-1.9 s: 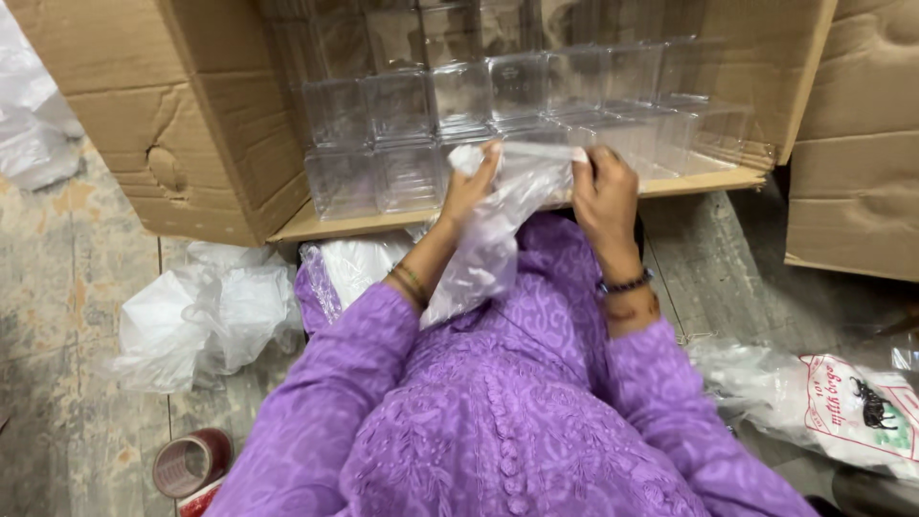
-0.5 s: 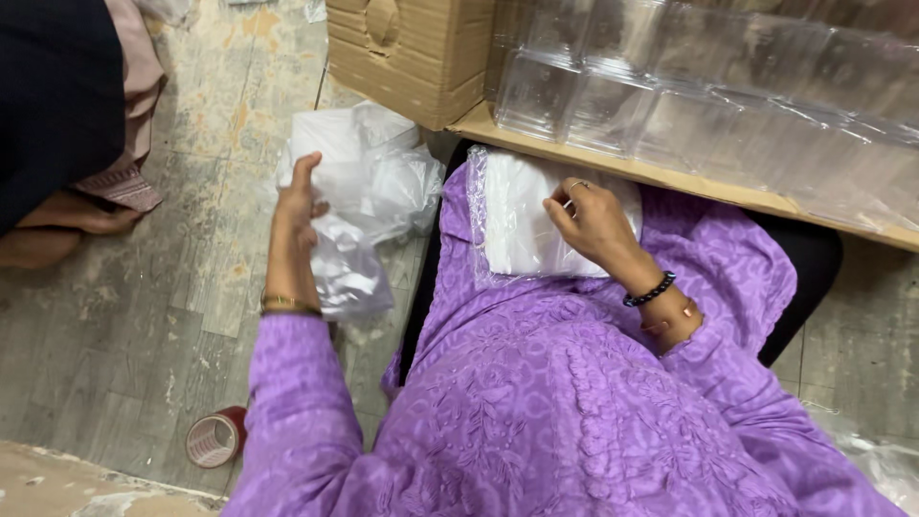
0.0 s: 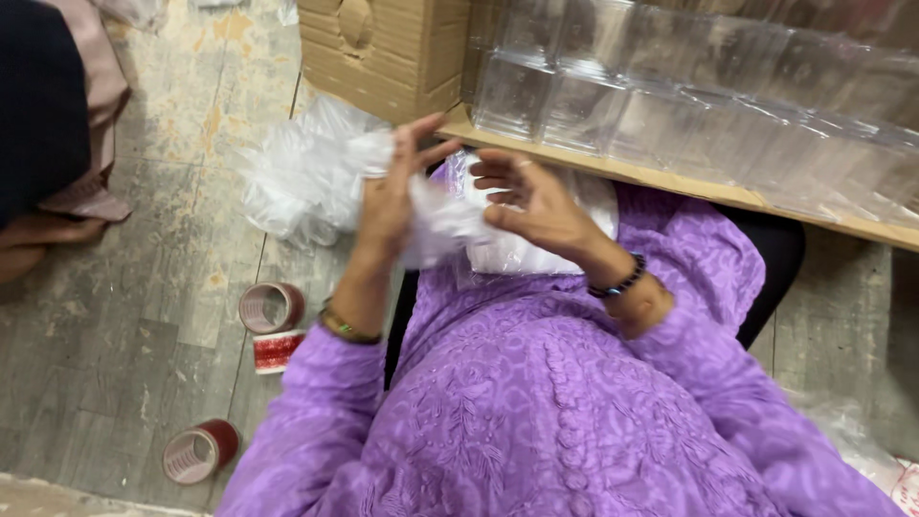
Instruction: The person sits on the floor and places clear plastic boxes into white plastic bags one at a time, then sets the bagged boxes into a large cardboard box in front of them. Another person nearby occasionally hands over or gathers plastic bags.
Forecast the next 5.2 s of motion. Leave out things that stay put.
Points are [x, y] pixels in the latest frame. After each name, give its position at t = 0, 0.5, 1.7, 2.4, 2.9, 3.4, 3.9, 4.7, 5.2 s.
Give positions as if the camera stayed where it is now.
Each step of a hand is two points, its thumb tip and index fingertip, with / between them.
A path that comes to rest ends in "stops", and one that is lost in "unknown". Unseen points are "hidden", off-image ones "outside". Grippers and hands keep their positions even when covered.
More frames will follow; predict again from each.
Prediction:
bunch of white plastic bags: [438, 223] [548, 208] [580, 236] [675, 241] [633, 283] [434, 288] [367, 292] [568, 42] [599, 63]
clear box in plastic bag: hidden hidden hidden [846, 172] [754, 222] [503, 210] [365, 200] hidden hidden
left hand: [390, 135]/[412, 118] [583, 134]/[589, 129] [609, 156]/[606, 177] [780, 114]/[777, 126] [699, 199]/[706, 196] [425, 241]/[443, 231] [362, 215]/[350, 237] outside [708, 12]/[665, 13]
right hand: [492, 210]/[491, 173] [607, 163]/[612, 158] [663, 173]/[639, 182] [870, 152]/[873, 151] [794, 222]/[772, 209] [551, 200]/[549, 198] [586, 188]/[585, 191] outside [883, 26]/outside

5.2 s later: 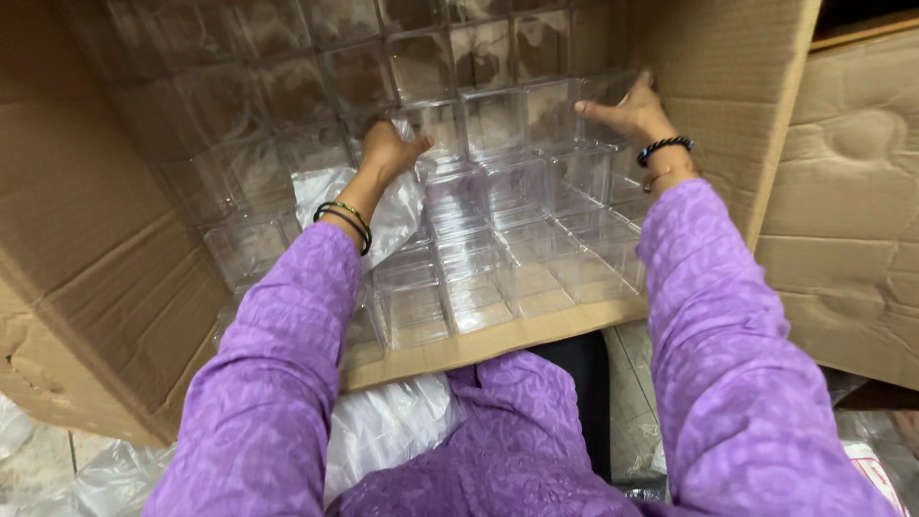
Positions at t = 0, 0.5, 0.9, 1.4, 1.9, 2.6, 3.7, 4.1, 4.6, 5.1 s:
bunch of white plastic bags: [370, 208] [209, 304] [236, 450] [193, 501] outside outside outside outside outside outside
row of clear plastic boxes: [514, 122] [402, 217] [384, 334] [392, 341] stops
clear plastic box: hidden hidden [275, 341] [273, 340] [256, 481] [302, 477] [282, 501] [263, 380] [236, 413] [236, 413]
left hand: [437, 136]/[406, 144] [249, 230]/[205, 242] [273, 358]/[238, 373] [192, 421]/[188, 408] outside/[220, 404] outside/[277, 423] outside/[235, 445] [278, 439]/[228, 399] [213, 447]/[251, 405] [284, 470]/[280, 449]

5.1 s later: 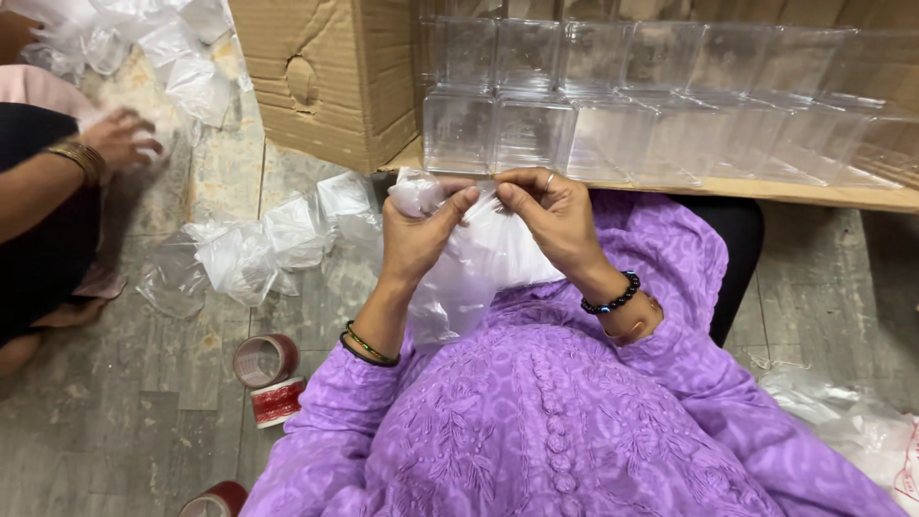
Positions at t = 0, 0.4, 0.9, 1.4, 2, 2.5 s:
bunch of white plastic bags: [452, 273] [460, 276] [388, 312] [399, 268] [411, 325] [361, 352]
clear plastic box: [458, 134] [458, 134] [458, 134] [458, 134] [412, 253] [319, 248]
thin translucent plastic bag: [485, 230] [489, 233] [448, 259] [413, 187] [408, 267] [330, 241]
left hand: [473, 189]/[467, 182] [478, 189]/[470, 195] [388, 213]/[408, 226] [415, 156]/[423, 147] [415, 236]/[439, 223] [317, 267]/[341, 279]
right hand: [507, 188]/[501, 183] [512, 189]/[505, 193] [499, 203]/[497, 202] [478, 123]/[488, 129] [467, 178]/[470, 185] [420, 219]/[425, 206]

